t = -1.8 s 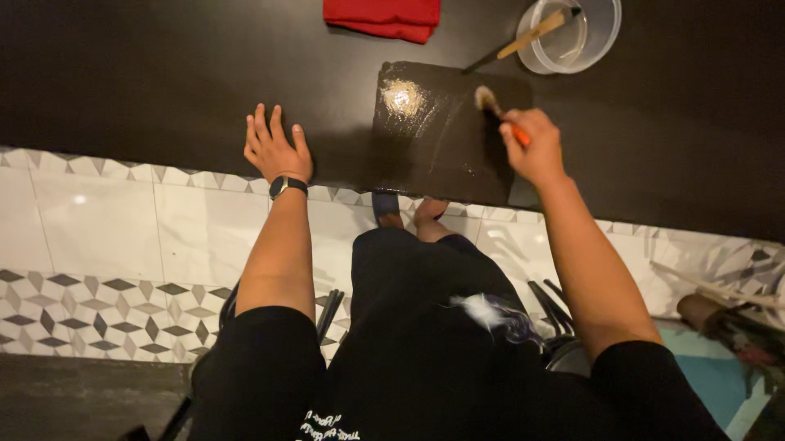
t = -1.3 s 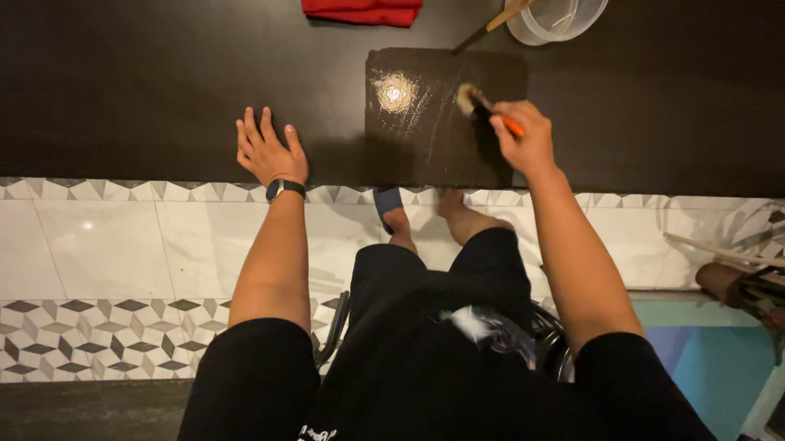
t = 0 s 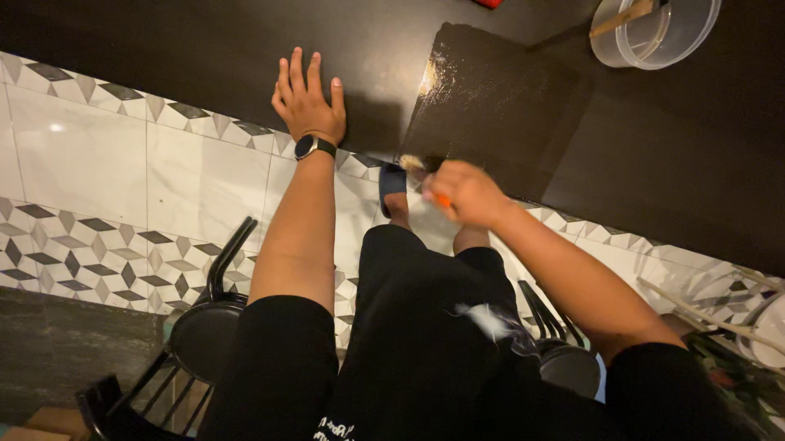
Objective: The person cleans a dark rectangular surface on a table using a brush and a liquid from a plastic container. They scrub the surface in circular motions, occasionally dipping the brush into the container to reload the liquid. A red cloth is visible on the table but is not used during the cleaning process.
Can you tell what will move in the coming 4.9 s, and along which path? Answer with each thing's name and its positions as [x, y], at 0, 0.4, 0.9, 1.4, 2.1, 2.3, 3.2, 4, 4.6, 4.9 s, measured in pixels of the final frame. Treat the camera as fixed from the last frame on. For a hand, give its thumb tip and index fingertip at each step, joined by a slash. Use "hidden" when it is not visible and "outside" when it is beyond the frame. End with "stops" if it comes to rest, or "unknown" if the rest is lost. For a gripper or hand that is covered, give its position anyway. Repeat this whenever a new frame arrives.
orange-handled paintbrush: [426, 183] [481, 127] [513, 124] [528, 133] [513, 181] [541, 143] [600, 108] [606, 115] [562, 206] [582, 122]
left hand: [335, 81]/[316, 55] [336, 81]/[316, 53] [338, 79]/[319, 52] [338, 76]/[320, 49] [339, 70]/[319, 43] [339, 71]/[321, 44] [345, 65]/[326, 38] stops
right hand: [429, 192]/[431, 183] [477, 143]/[484, 138] [507, 138]/[513, 132] [521, 149]/[529, 141] [516, 189]/[521, 181] [541, 154]/[546, 151] [596, 125]/[604, 113] [599, 130]/[611, 119] [556, 218]/[566, 203] [565, 144]/[576, 129]

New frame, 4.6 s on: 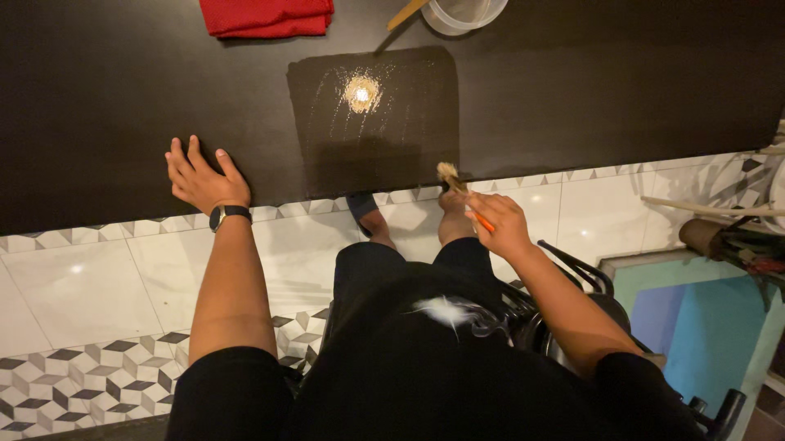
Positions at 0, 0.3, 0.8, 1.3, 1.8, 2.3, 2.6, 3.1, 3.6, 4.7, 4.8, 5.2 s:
orange-handled paintbrush: [467, 198] [440, 119] [359, 148] [345, 127] [427, 123] [463, 126] [430, 104] [317, 118] [354, 116] [470, 89] [468, 107] [442, 131]
right hand: [468, 210]/[468, 195] [437, 144]/[438, 128] [363, 156]/[364, 145] [345, 154]/[344, 142] [430, 138]/[431, 131] [466, 137]/[467, 130] [430, 114]/[433, 110] [322, 135]/[318, 121] [357, 124]/[357, 114] [469, 100]/[472, 93] [465, 112]/[468, 106] [442, 135]/[444, 127]

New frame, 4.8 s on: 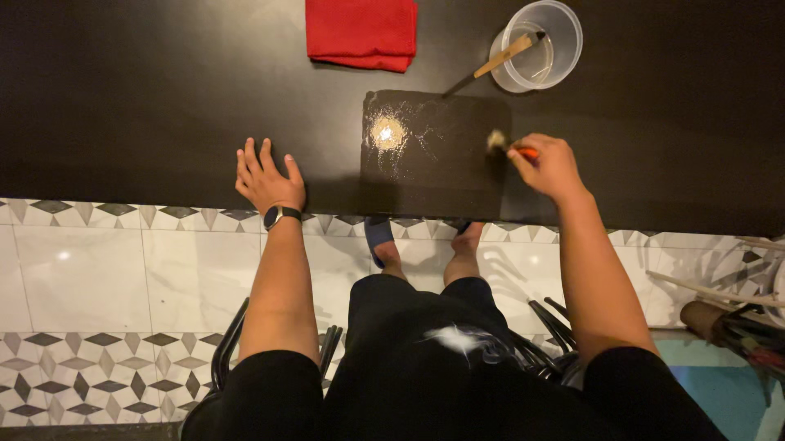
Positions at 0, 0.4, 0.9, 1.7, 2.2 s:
orange-handled paintbrush: [514, 148] [488, 165] [460, 162] [399, 160] [400, 204]
right hand: [511, 152]/[514, 147] [488, 169]/[491, 163] [459, 171]/[460, 163] [399, 172]/[399, 165] [401, 206]/[404, 202]

